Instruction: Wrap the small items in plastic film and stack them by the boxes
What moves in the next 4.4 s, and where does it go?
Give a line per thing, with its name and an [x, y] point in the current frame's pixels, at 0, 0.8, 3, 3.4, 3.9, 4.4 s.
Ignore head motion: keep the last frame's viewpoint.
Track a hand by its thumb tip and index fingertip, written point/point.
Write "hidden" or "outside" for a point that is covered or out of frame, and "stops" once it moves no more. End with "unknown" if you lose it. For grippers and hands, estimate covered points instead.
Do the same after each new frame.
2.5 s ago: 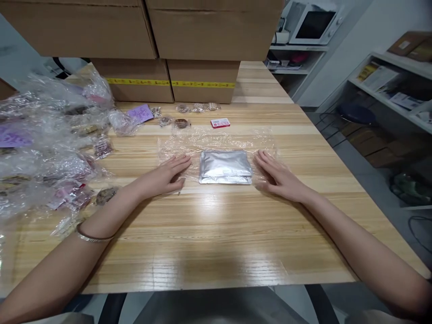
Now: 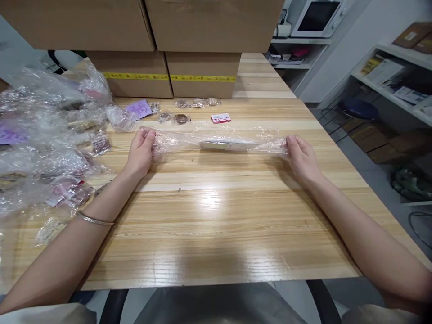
silver foil pouches: [224, 144] [229, 148] [225, 156] [225, 159] [226, 157] [221, 155]
clear plastic film sheet: [221, 143] [221, 145] [223, 155] [221, 157] [225, 156] [228, 156]
right hand: [287, 136]/[283, 149] [287, 134]/[288, 151] [270, 150]/[276, 162] [276, 149]/[279, 148] [243, 167]/[231, 150] [250, 162]/[229, 152]

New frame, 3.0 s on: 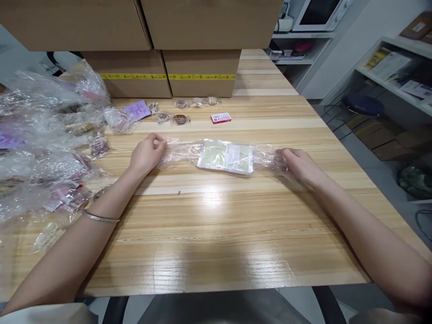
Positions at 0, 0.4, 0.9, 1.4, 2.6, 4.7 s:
silver foil pouches: [226, 157] [226, 160] [227, 157] [222, 156] [231, 157] [245, 88]
clear plastic film sheet: [223, 157] [221, 160] [225, 158] [228, 157] [244, 157] [245, 87]
clear plastic film sheet: [119, 120] [119, 120] [119, 120] [119, 120] [119, 120] [110, 113]
left hand: [166, 143]/[162, 144] [170, 145]/[164, 128] [208, 165]/[221, 148] [173, 156]/[181, 148] [240, 166]/[240, 152] [135, 130]/[130, 129]
right hand: [272, 150]/[279, 162] [278, 149]/[281, 148] [244, 168]/[231, 151] [251, 163]/[230, 153] [239, 176]/[254, 171] [244, 97]/[258, 87]

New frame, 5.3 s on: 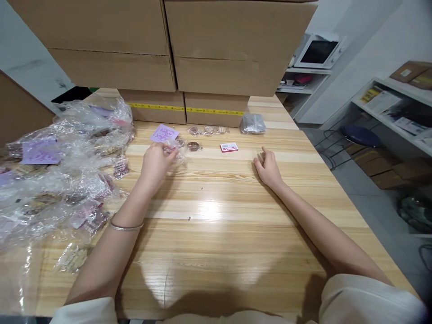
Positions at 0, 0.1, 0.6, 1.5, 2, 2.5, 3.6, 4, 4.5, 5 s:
clear plastic film sheet: [173, 154] [183, 151] [215, 169] [230, 227] [222, 217] [213, 185] [220, 213] [221, 214] [220, 216] [216, 215]
small red and white box: hidden hidden [224, 186] [224, 186] [224, 186] [224, 186] [266, 182] [265, 179] [218, 195] [220, 198]
small red and white box: hidden hidden [234, 180] [235, 181] [235, 181] [235, 181] [271, 178] [266, 176] [220, 191] [232, 192]
left hand: [175, 151]/[171, 150] [183, 154]/[179, 152] [204, 173]/[213, 152] [202, 179]/[194, 194] [234, 209]/[225, 189] [166, 166]/[162, 154] [225, 243]/[234, 213] [226, 244]/[235, 214] [222, 217]/[218, 208] [208, 227]/[212, 206]
right hand: [255, 159]/[260, 147] [253, 162]/[256, 151] [227, 193]/[226, 164] [254, 199]/[272, 219] [247, 205]/[231, 196] [278, 185]/[254, 192] [260, 188]/[267, 173] [268, 180]/[269, 173] [224, 200]/[216, 190] [227, 201]/[224, 189]

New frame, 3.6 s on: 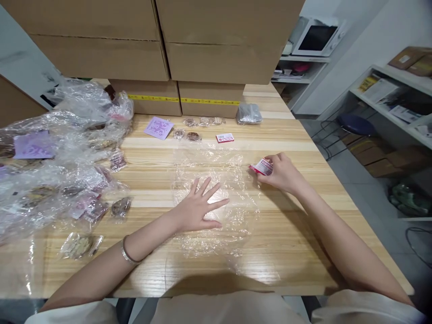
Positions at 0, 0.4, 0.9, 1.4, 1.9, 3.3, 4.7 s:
clear plastic film sheet: [216, 200] [216, 201] [215, 202] [212, 202] [213, 205] [217, 178] [214, 170]
small red and white box: [260, 169] [259, 167] [213, 183] [216, 186] [214, 183] [217, 190] [222, 188]
small red and white box: [265, 166] [261, 164] [215, 179] [227, 180] [218, 181] [218, 188] [222, 185]
left hand: [221, 228]/[230, 201] [222, 229]/[231, 201] [217, 203]/[214, 196] [205, 214]/[209, 195] [206, 215]/[211, 192] [180, 174]/[180, 183] [219, 196]/[219, 180]
right hand: [255, 177]/[261, 162] [263, 168]/[264, 161] [219, 189]/[212, 179] [222, 189]/[220, 178] [212, 191]/[212, 176] [256, 166]/[254, 179] [232, 144]/[234, 151]

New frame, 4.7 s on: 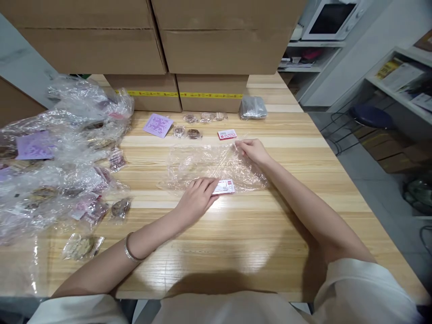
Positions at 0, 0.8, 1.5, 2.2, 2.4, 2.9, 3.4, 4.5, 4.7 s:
clear plastic film sheet: [216, 169] [212, 170] [214, 170] [215, 170] [215, 170] [218, 178] stops
small red and white box: [223, 188] [218, 189] [218, 188] [219, 188] [219, 189] [220, 188] [220, 186] [219, 179] [218, 179]
small red and white box: [224, 185] [219, 187] [219, 186] [219, 184] [220, 186] [221, 190] [220, 190] [219, 177] [218, 177]
left hand: [221, 196]/[221, 180] [213, 196]/[213, 179] [204, 198]/[207, 176] [193, 193]/[203, 186] [189, 191]/[197, 187] [189, 180]/[187, 176] [198, 196]/[210, 182] [208, 203]/[201, 200] [200, 189]/[187, 189]
right hand: [235, 141]/[237, 148] [232, 188]/[234, 190] [236, 198]/[228, 173] [247, 189]/[236, 185] [250, 187]/[241, 187] [251, 176]/[256, 175] [240, 197]/[230, 182] [227, 199]/[220, 177] [229, 194]/[220, 178]

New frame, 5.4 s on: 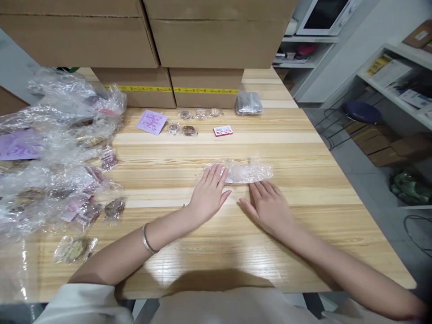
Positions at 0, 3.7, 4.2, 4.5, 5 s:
clear plastic film sheet: [235, 173] [245, 102] stops
left hand: [231, 191]/[227, 170] [206, 177]/[210, 174] stops

